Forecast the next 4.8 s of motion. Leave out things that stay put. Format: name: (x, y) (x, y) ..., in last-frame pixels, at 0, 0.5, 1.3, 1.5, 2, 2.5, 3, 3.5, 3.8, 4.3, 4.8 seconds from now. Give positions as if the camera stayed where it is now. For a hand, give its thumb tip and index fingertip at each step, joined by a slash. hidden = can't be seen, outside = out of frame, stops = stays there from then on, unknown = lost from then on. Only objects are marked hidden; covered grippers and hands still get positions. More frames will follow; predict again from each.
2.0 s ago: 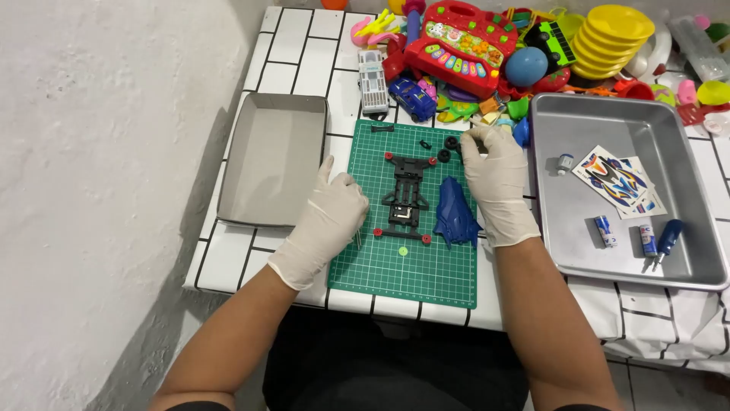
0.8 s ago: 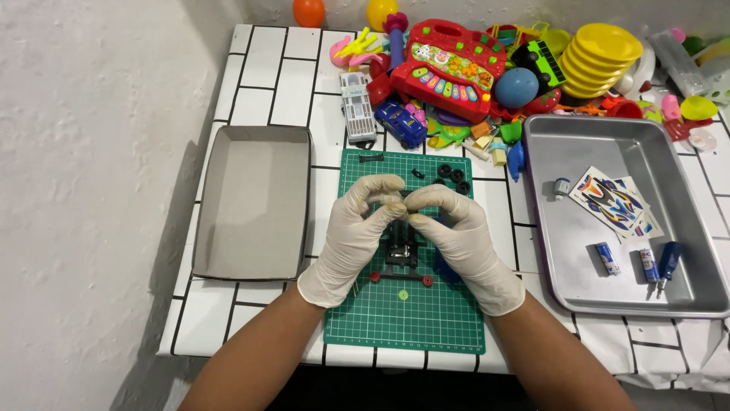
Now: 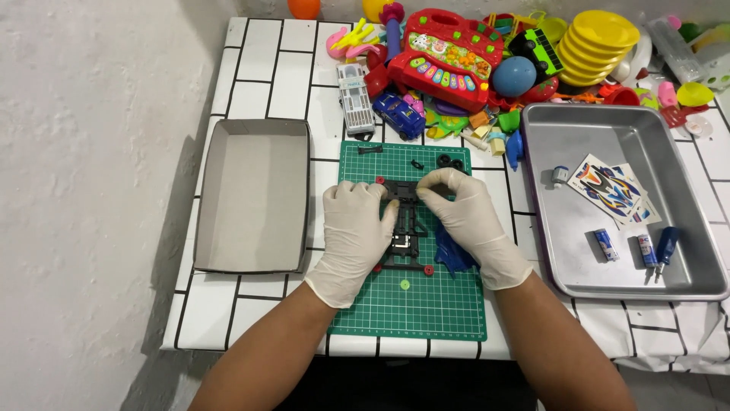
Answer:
black toy car chassis: (404, 225) (407, 218) (403, 210) (405, 213) (414, 221) (417, 225) stops
left hand: (394, 204)/(384, 199) (397, 203)/(390, 197) (399, 181)/(397, 170) (399, 185)/(398, 175) (413, 197)/(411, 186) (415, 201)/(416, 190) stops
right hand: (415, 192)/(417, 182) (417, 192)/(417, 182) (417, 189)/(419, 182) (418, 187)/(420, 182) (416, 179)/(418, 174) (414, 177)/(414, 176) (415, 177)/(413, 176) (411, 177)/(411, 176) (410, 177)/(411, 174) (408, 178)/(411, 178) (410, 183)/(414, 171)

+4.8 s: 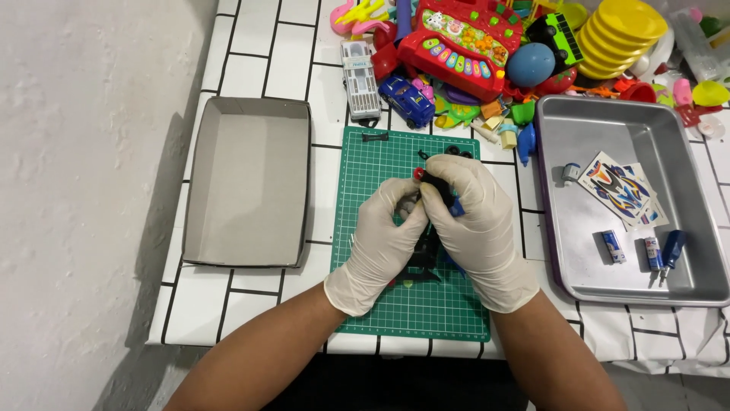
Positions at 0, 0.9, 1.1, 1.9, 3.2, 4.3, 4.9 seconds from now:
black toy car chassis: (427, 229) (407, 201) (387, 181) (378, 173) (376, 173) (376, 164) (376, 164)
small red guide roller: (435, 250) (435, 250) (435, 250) hidden (425, 212) hidden hidden
left hand: (425, 198)/(427, 192) (402, 174)/(401, 163) (365, 151)/(364, 143) (355, 145)/(353, 138) (349, 143)/(346, 137) stops
right hand: (424, 179)/(430, 167) (465, 166)/(466, 154) (463, 199)/(454, 189) (439, 243)/(438, 241) (424, 226)/(417, 208) (386, 231)/(385, 221) (382, 239)/(384, 218)

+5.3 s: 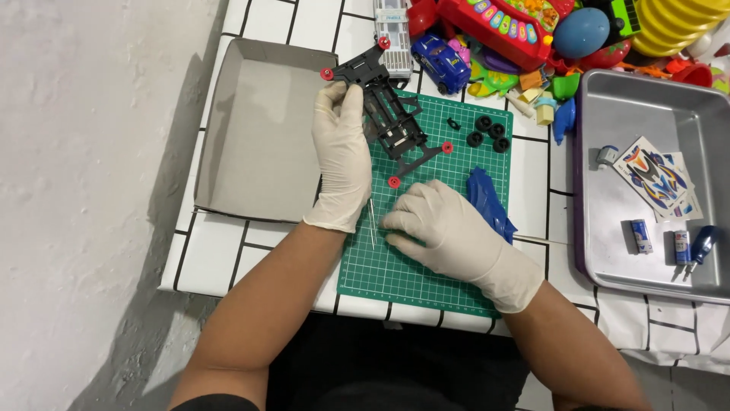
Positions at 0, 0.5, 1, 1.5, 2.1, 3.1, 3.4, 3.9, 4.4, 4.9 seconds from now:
small red guide roller: (447, 147) (451, 161) (452, 159) (453, 157) (448, 163) (445, 165) stops
left hand: (361, 87)/(355, 85) (364, 88)/(358, 84) (363, 89)/(361, 83) (362, 92)/(360, 85) (367, 96)/(366, 88) (368, 96)/(368, 88) (369, 95)/(369, 88) (367, 95)/(367, 90) (368, 96)/(368, 89) (370, 93)/(371, 84)
right hand: (384, 235)/(391, 226) (375, 226)/(378, 220) (433, 179)/(432, 180) (468, 153)/(465, 153) (458, 154)/(456, 153) (453, 163)/(448, 156) (456, 162)/(449, 157) (451, 163)/(448, 158) stops

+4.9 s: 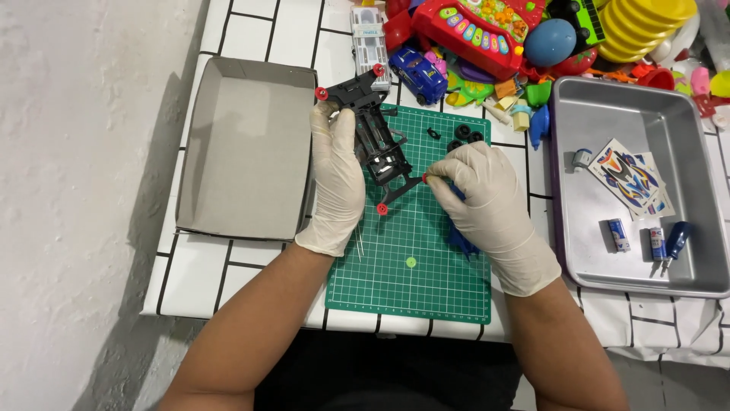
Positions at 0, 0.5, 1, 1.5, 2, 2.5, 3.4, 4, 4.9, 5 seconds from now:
left hand: (349, 110)/(350, 100) (347, 114)/(346, 104) (351, 112)/(348, 102) (346, 113)/(346, 104) (328, 109)/(329, 102) (328, 108)/(329, 100) (346, 115)/(334, 93) (349, 117)/(335, 95) (350, 115)/(344, 101) (351, 115)/(343, 98)
right hand: (430, 170)/(434, 172) (432, 173)/(431, 169) (428, 173)/(435, 173) (434, 178)/(442, 169) (430, 200)/(431, 192) (420, 204)/(420, 198) (435, 166)/(433, 161) (432, 168)/(429, 161) (426, 170)/(426, 167) (424, 169)/(426, 168)

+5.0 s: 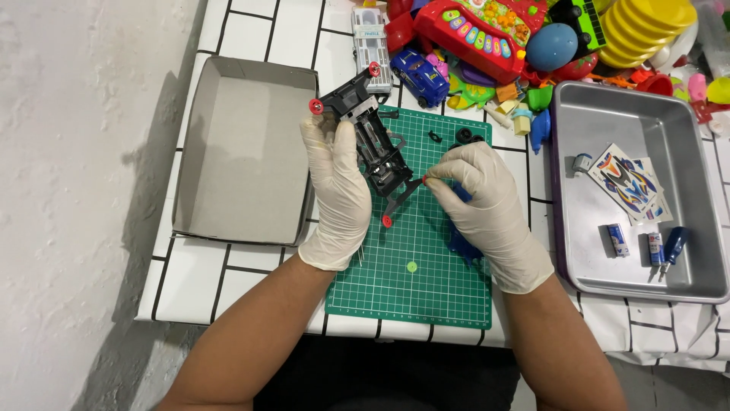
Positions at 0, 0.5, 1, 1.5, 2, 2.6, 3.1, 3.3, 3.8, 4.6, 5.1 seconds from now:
black toy car chassis: (375, 146) (375, 147) (373, 145) (374, 144) (377, 146) (378, 147) (375, 146) (373, 147) (359, 142) (350, 142) (386, 161)
left hand: (353, 120)/(346, 103) (355, 123)/(347, 101) (351, 123)/(339, 95) (350, 122)/(342, 98) (354, 123)/(345, 98) (355, 123)/(348, 99) (347, 118)/(341, 103) (353, 120)/(326, 97) (334, 115)/(313, 91) (313, 120)/(312, 110) (366, 127)/(369, 126)
right hand: (426, 174)/(428, 173) (425, 176)/(430, 175) (427, 183)/(434, 171) (433, 175)/(433, 174) (430, 177)/(435, 178) (429, 177)/(437, 181) (438, 178)/(439, 170) (433, 178)/(432, 176) (452, 173)/(454, 163) (375, 237)/(370, 218) (383, 222)/(388, 178)

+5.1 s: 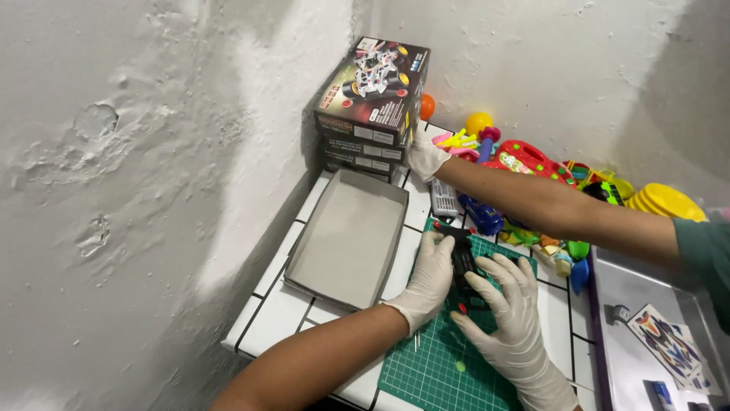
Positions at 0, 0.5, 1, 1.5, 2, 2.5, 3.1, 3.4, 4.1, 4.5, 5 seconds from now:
black toy car chassis: (462, 266) (460, 264) (481, 251) (500, 250) (504, 248) (506, 250) (499, 255) (489, 256) (464, 236) (465, 237) (473, 242)
small red guide roller: hidden hidden hidden hidden hidden hidden hidden hidden (492, 283) (492, 283) (510, 284)
left hand: (448, 239)/(448, 240) (444, 240)/(449, 239) (469, 249)/(471, 233) (485, 276)/(493, 244) (486, 293)/(496, 241) (485, 297)/(499, 241) (477, 255)/(493, 246) (474, 255)/(486, 240) (447, 232)/(463, 219) (448, 235)/(462, 218) (453, 243)/(465, 225)
right hand: (453, 312)/(469, 275) (452, 310)/(453, 282) (468, 295)/(471, 268) (479, 292)/(488, 262) (478, 288)/(494, 260) (482, 290)/(496, 261) (474, 294)/(488, 268) (466, 295)/(479, 265) (426, 316)/(430, 312) (424, 311)/(430, 310) (482, 299)/(482, 295)

